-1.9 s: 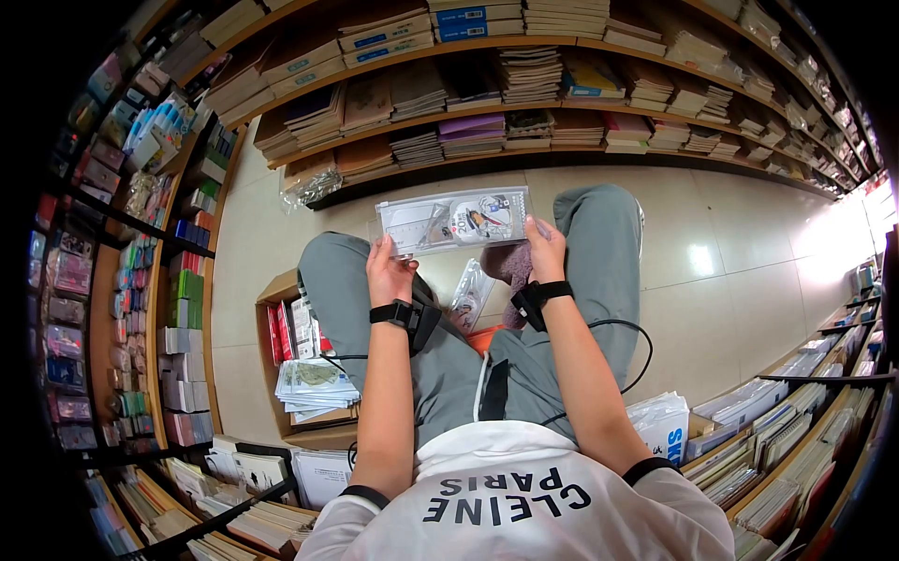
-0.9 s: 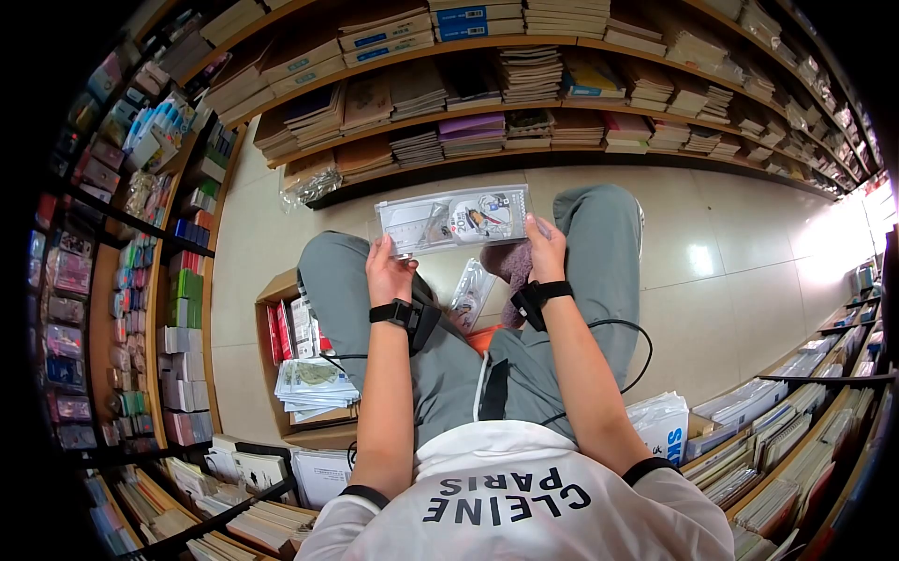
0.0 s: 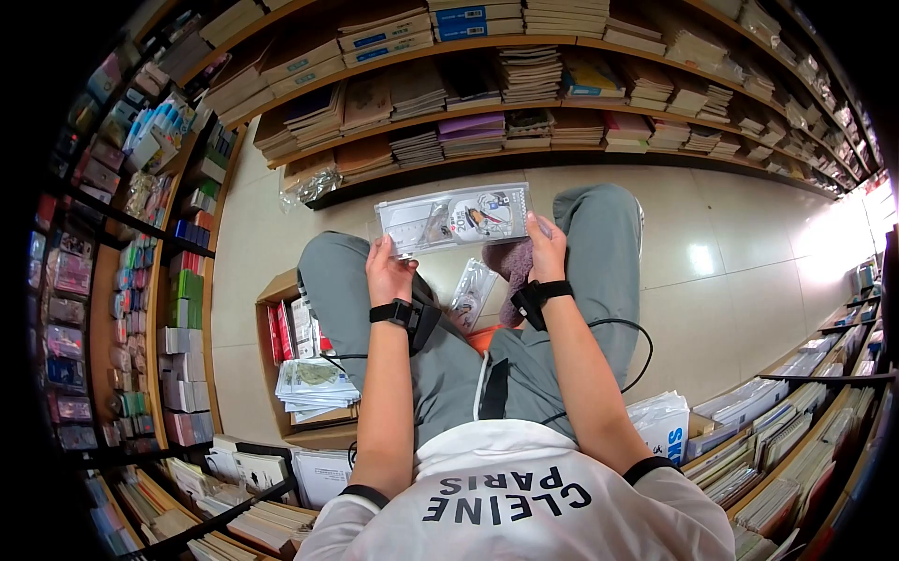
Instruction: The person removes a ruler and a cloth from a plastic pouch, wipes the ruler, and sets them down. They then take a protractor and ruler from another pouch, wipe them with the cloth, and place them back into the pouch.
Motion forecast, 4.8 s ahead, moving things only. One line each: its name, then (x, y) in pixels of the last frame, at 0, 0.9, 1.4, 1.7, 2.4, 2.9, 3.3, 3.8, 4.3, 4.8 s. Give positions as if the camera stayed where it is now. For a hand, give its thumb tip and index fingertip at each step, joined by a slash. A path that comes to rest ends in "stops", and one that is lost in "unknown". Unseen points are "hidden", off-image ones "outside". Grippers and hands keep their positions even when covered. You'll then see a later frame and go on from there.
clear plastic zip pouch with geometry set: (454, 219) (453, 219) (453, 218) (454, 218) (494, 223) (489, 220) (500, 189) (509, 186) (506, 205) (505, 210)
purple cloth: hidden (515, 267) (515, 266) (515, 266) (529, 266) (525, 265) (496, 279) (502, 262) (522, 262) (523, 264)
left hand: (384, 237)/(386, 240) (384, 236)/(386, 241) (384, 236)/(387, 240) (383, 237)/(386, 240) (438, 259)/(432, 263) (442, 254)/(437, 257) (473, 251)/(469, 245) (466, 233)/(465, 230) (433, 227)/(445, 226) (432, 228)/(442, 227)

